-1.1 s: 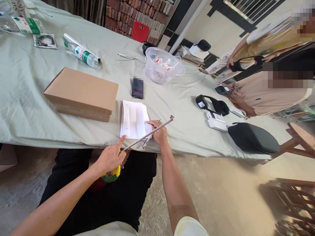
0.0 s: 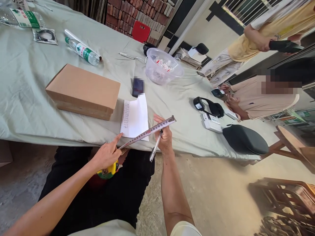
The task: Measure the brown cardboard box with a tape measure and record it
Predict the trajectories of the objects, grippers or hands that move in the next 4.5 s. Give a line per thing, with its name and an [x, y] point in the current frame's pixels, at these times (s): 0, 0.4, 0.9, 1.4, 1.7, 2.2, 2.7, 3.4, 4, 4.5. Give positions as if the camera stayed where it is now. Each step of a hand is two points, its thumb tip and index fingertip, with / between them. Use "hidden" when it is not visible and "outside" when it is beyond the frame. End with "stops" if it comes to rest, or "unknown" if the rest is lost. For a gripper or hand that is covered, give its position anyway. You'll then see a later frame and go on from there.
yellow and green tape measure: [108, 170] [109, 172] [107, 170] [107, 171] [113, 169] [113, 170] [112, 168] [114, 168] [114, 164] [114, 165]
clear pen with black cap: [156, 147] [157, 147] [143, 148] [144, 152] [145, 151] [138, 152] [139, 153] [145, 151] [141, 139] [144, 129]
left hand: [119, 148]/[121, 134] [119, 149]/[126, 135] [118, 148]/[122, 135] [118, 148]/[119, 133] [123, 147]/[123, 132] [124, 149]/[129, 133] [123, 147]/[126, 133] stops
right hand: [155, 127]/[153, 120] [149, 124]/[145, 118] [143, 133]/[142, 127] [137, 140]/[141, 131] [140, 138]/[143, 129] [137, 137]/[136, 130] [138, 138]/[138, 132] [146, 137]/[146, 131] [140, 126]/[136, 121] [141, 120]/[140, 113]

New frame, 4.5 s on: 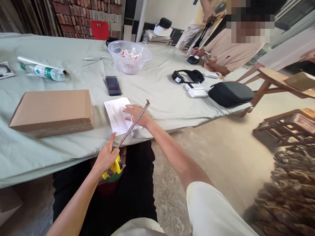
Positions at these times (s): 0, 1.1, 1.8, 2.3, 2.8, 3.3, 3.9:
brown cardboard box: [54, 113] [54, 113] [66, 120] [62, 121] [56, 122] [54, 123] [56, 121]
yellow and green tape measure: [113, 170] [74, 204] [87, 183] [90, 202] [92, 193] [90, 196] [94, 199]
clear pen with black cap: [132, 125] [92, 99] [97, 136] [97, 140] [104, 128] [95, 137] [92, 123]
left hand: [116, 148]/[114, 133] [69, 169]/[79, 162] [80, 157]/[83, 144] [87, 174]/[92, 161] [88, 169]/[94, 161] [85, 171]/[91, 164] [89, 169]/[95, 163]
right hand: [127, 117]/[123, 111] [82, 95]/[92, 83] [89, 125]/[101, 99] [92, 127]/[96, 107] [93, 111]/[89, 105] [88, 118]/[87, 112] [85, 105]/[86, 99]

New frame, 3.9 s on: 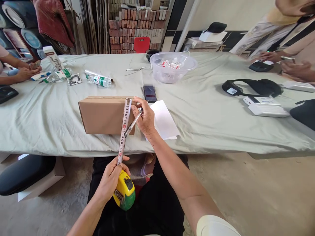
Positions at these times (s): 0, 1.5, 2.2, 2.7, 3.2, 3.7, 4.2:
brown cardboard box: [108, 116] [109, 107] [110, 111] [110, 110] [111, 112] stops
yellow and green tape measure: [125, 191] [133, 167] [108, 182] [107, 190] [84, 184] [47, 130] [57, 113]
clear pen with black cap: [133, 123] [136, 98] [139, 107] [133, 131] [139, 131] [156, 130] [148, 120]
left hand: [124, 162]/[127, 159] [131, 145]/[134, 143] [110, 158]/[113, 155] [109, 164]/[114, 163] [100, 161]/[104, 162] [77, 125]/[80, 128] [81, 112]/[79, 112]
right hand: [132, 106]/[132, 102] [132, 89]/[133, 95] [132, 98]/[134, 95] [123, 128]/[125, 112] [129, 127]/[133, 100] [141, 112]/[138, 110] [134, 112]/[136, 113]

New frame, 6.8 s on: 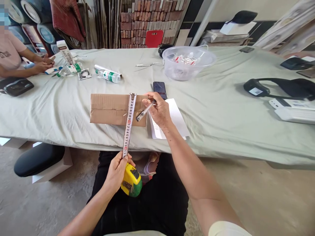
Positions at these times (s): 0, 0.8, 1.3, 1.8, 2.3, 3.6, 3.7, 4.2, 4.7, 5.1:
brown cardboard box: [119, 110] [117, 102] stops
yellow and green tape measure: [131, 180] [131, 152] [143, 150] [149, 152] stops
clear pen with black cap: [145, 111] [166, 98] [193, 131] [184, 137] [178, 136] [178, 136] [176, 135] [177, 136] [181, 136] [177, 135]
left hand: [128, 156]/[130, 158] [127, 132]/[128, 132] [145, 131]/[145, 133] [152, 134]/[150, 136] stops
right hand: [143, 100]/[143, 97] [160, 90]/[156, 86] [167, 124]/[166, 124] [161, 131]/[159, 132] [158, 131]/[157, 133] [159, 132]/[158, 135] [158, 132]/[158, 135] [160, 131]/[159, 134] stops

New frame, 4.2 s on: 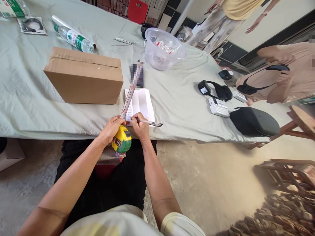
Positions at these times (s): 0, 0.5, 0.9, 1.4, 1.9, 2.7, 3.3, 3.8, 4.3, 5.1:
brown cardboard box: [85, 77] [85, 77] [85, 77] [85, 77] [85, 77] [85, 77] [85, 77] [85, 77] [86, 81] [85, 101]
yellow and green tape measure: [122, 140] [121, 139] [121, 139] [121, 139] [121, 139] [121, 140] [109, 157] [71, 131] [78, 158] [96, 178]
clear pen with black cap: [149, 123] [152, 123] [149, 122] [153, 122] [151, 121] [158, 126] [147, 129] [134, 85] [127, 90] [120, 144]
left hand: [125, 122]/[124, 124] [125, 122]/[124, 124] [125, 122]/[125, 124] [126, 123]/[123, 124] [125, 122]/[124, 124] [125, 123]/[124, 125] [110, 134]/[112, 139] [52, 107]/[52, 97] [73, 131]/[78, 126] [96, 159]/[99, 159]
right hand: [134, 118]/[133, 120] [136, 117]/[135, 121] [135, 118]/[134, 121] [137, 117]/[136, 120] [136, 117]/[136, 122] [141, 116]/[139, 118] [146, 111]/[145, 110] [125, 70]/[130, 69] [114, 78]/[123, 68] [111, 128]/[123, 112]

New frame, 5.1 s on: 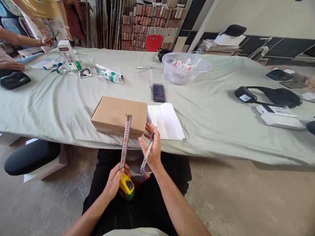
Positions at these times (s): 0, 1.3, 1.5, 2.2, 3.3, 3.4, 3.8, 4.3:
yellow and green tape measure: [126, 186] [133, 194] [133, 195] [131, 195] [116, 183] [104, 183] [54, 169] hidden
clear pen with black cap: [147, 153] [145, 120] [145, 119] [143, 119] [150, 140] [153, 140] [164, 119] [162, 116]
left hand: [126, 167]/[128, 169] [137, 154]/[137, 156] [137, 155]/[138, 156] [135, 157]/[137, 158] [125, 156]/[126, 162] [118, 158]/[119, 165] [84, 148]/[91, 144] unknown
right hand: [139, 139]/[149, 125] [135, 114]/[136, 103] [135, 114]/[136, 103] [133, 114]/[135, 106] [137, 137]/[140, 119] [140, 132]/[141, 117] [150, 112]/[148, 105] [148, 110]/[145, 104]

